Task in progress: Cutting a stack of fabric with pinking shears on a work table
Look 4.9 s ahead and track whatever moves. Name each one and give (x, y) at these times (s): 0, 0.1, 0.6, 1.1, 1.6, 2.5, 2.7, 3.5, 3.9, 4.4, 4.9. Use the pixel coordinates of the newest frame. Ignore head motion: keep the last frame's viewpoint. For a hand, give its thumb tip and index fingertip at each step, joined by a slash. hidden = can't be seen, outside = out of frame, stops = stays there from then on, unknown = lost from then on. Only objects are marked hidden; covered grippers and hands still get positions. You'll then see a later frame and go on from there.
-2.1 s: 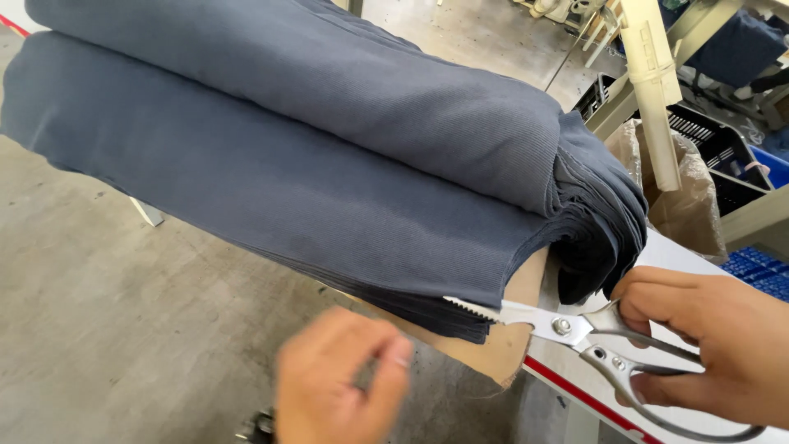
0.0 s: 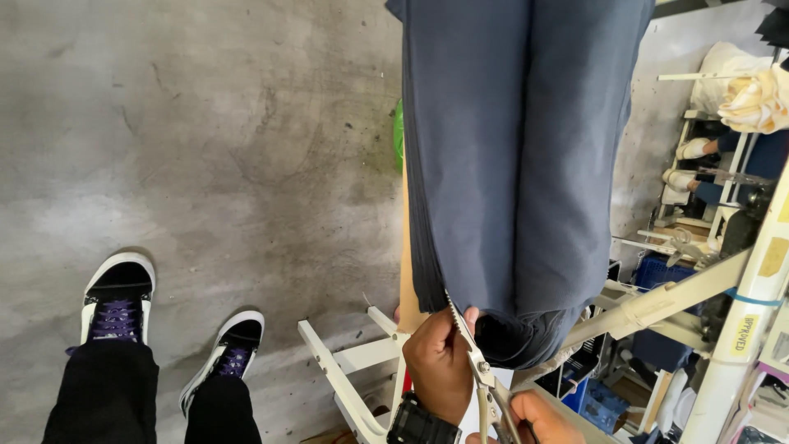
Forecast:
silver serrated shears: hidden (483, 367) (473, 350) (475, 340) (477, 342) (479, 321) (476, 311) (459, 282) (457, 273) (450, 254) (446, 227)
blue-gray ribbed fabric piece: (466, 154) (467, 154) (469, 158) (473, 149) (470, 147) (471, 143) (470, 142) (468, 133) (471, 125) (473, 121) (474, 115)
left hand: (472, 309)/(465, 342) (471, 313)/(469, 332) (446, 338)/(448, 357) (446, 332)/(442, 357) (447, 329)/(447, 358) (463, 330)/(461, 345) (453, 347)/(462, 350) (453, 345)/(447, 362) (450, 341)/(439, 362) (453, 344)/(456, 343) (462, 338)/(452, 356)

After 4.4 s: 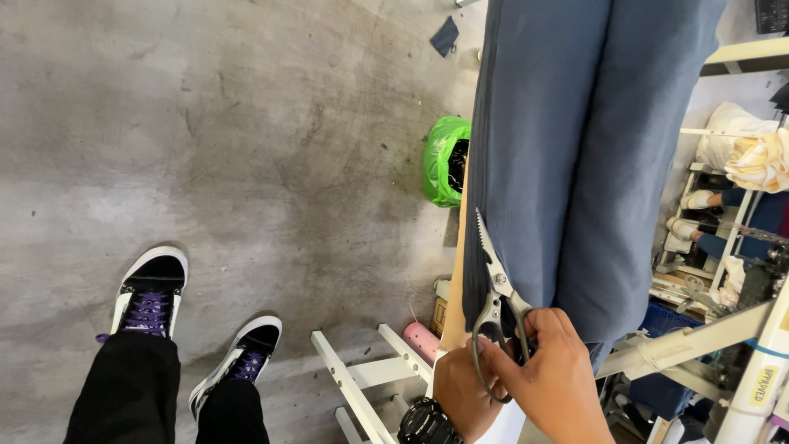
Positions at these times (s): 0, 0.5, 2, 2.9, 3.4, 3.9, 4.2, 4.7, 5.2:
silver serrated shears: (499, 280) (500, 255) (493, 210) (503, 208) (499, 196) (496, 172) (497, 156) (495, 139) (543, 255)
blue-gray ribbed fabric piece: (534, 160) (537, 155) (535, 144) (539, 145) (535, 142) (536, 137) (540, 132) (540, 124) (560, 120)
left hand: (495, 367)/(498, 366) (505, 362)/(495, 379) (499, 360)/(503, 369) (502, 355)/(500, 370) (492, 358)/(501, 367) (511, 353)/(497, 376) (510, 358)/(509, 366) (507, 357)/(509, 359) (525, 375)/(520, 382)
right hand: (487, 343)/(527, 344) (468, 330)/(529, 320) (450, 274)/(512, 278) (461, 275)/(526, 263) (467, 261)/(523, 256) (462, 240)/(521, 236) (459, 224)/(522, 217) (471, 203)/(521, 203) (528, 311)/(555, 328)

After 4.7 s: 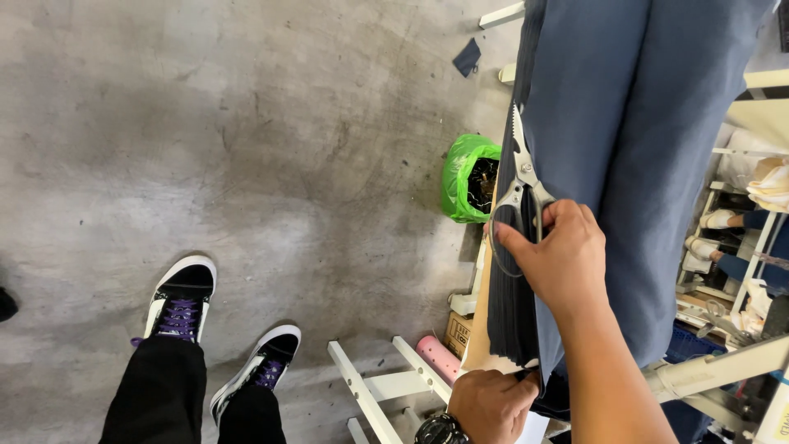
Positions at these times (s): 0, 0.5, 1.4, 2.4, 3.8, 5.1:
silver serrated shears: (525, 169) (570, 283) (598, 357) (708, 348) outside (485, 418)
blue-gray ribbed fabric piece: (572, 160) (584, 158) (581, 154) (677, 146) (652, 212) (652, 212)
blue-gray ribbed fabric piece: hidden hidden hidden (675, 187) (611, 235) (613, 272)
left hand: (532, 381)/(534, 383) (551, 400)/(546, 407) (588, 115)/(570, 113) (734, 94)/(777, 38) (523, 343)/(542, 339) (514, 362)/(518, 350)
right hand: (500, 229)/(549, 231) (556, 338)/(582, 356) (613, 393)/(617, 399) (670, 338)/(657, 327) outside (470, 423)/outside

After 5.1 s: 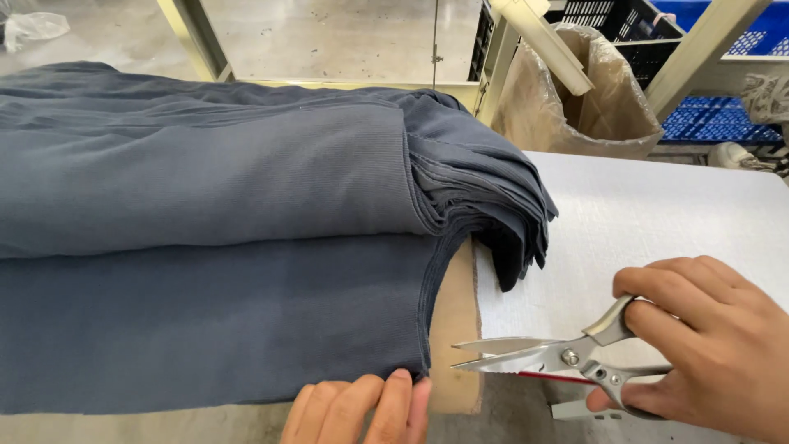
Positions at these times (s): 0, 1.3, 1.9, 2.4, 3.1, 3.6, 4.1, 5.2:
silver serrated shears: (570, 356) (531, 363) (535, 366) (549, 369) (563, 385) (563, 382) (562, 373) (561, 360)
blue-gray ribbed fabric piece: (154, 331) (138, 335) (138, 340) (127, 346) (135, 340) (139, 339) (121, 345) (105, 354)
left hand: (423, 378)/(400, 373) (413, 403)/(412, 414) (417, 413)/(415, 419) unknown
right hand: (580, 396)/(650, 335) (598, 351)/(617, 318) (557, 334)/(624, 317) (568, 348)/(639, 337) (576, 442)/(623, 359) outside/(636, 360) outside/(625, 349) outside/(651, 347)

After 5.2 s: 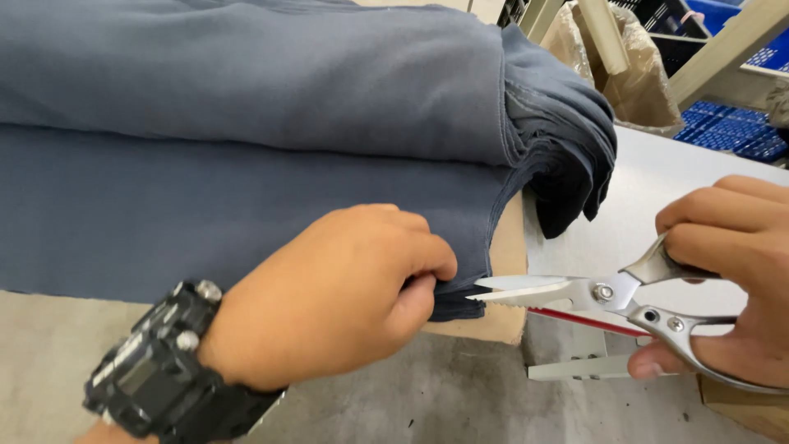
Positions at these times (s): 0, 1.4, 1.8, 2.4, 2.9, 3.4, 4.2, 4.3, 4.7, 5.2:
silver serrated shears: (603, 292) (549, 304) (537, 304) (519, 306) (494, 297) (473, 288) (463, 287) (460, 285) (463, 279) (472, 276)
blue-gray ribbed fabric piece: (179, 216) (212, 199) (206, 195) (184, 207) (161, 189) (159, 183) (180, 183) stops
left hand: (421, 287)/(427, 300) (458, 270)/(422, 294) (463, 265)/(404, 290) (483, 280)/(415, 306) (343, 255)/(330, 285) (295, 267)/(296, 283) (273, 287)/(285, 271) (277, 301)/(289, 266) (273, 289)/(254, 275) (266, 285)/(257, 273)
right hand: (624, 380)/(696, 284) (555, 340)/(632, 285) (539, 351)/(617, 279) (531, 366)/(595, 292) (503, 366)/(565, 271) (487, 351)/(570, 278) (493, 377)/(545, 271) (491, 373)/(543, 267) (503, 368)/(546, 254) (513, 338)/(560, 263)

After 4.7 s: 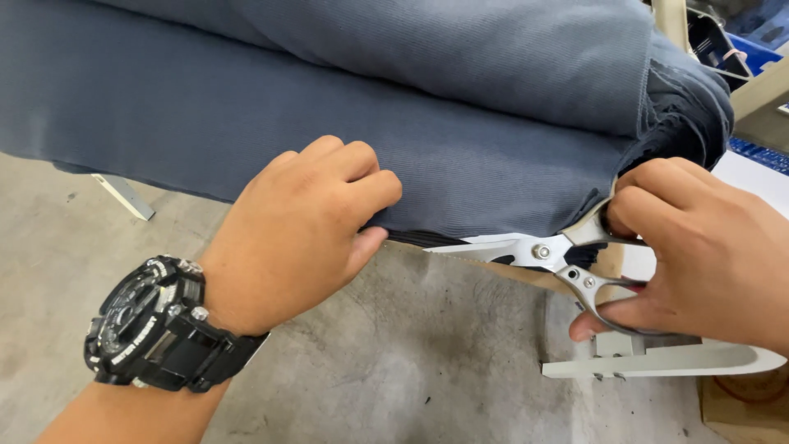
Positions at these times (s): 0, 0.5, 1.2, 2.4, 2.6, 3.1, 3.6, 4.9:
silver serrated shears: (541, 252) (546, 252) (617, 210) hidden hidden hidden outside (652, 303)
blue-gray ribbed fabric piece: (302, 121) (299, 121) (275, 114) (356, 115) (361, 112) (361, 126) (363, 24) (511, 15)
left hand: (374, 231)/(367, 212) (370, 226)/(368, 211) (373, 213)/(369, 217) (69, 124)/(78, 105) (60, 120)/(69, 111) (18, 103)/(28, 96) outside (585, 216)/(584, 225)
right hand: (571, 339)/(634, 234) (580, 313)/(642, 246) (604, 285)/(661, 255) (529, 1)/(533, 14) outside outside (587, 52)/(612, 52) (677, 363)/(732, 294)

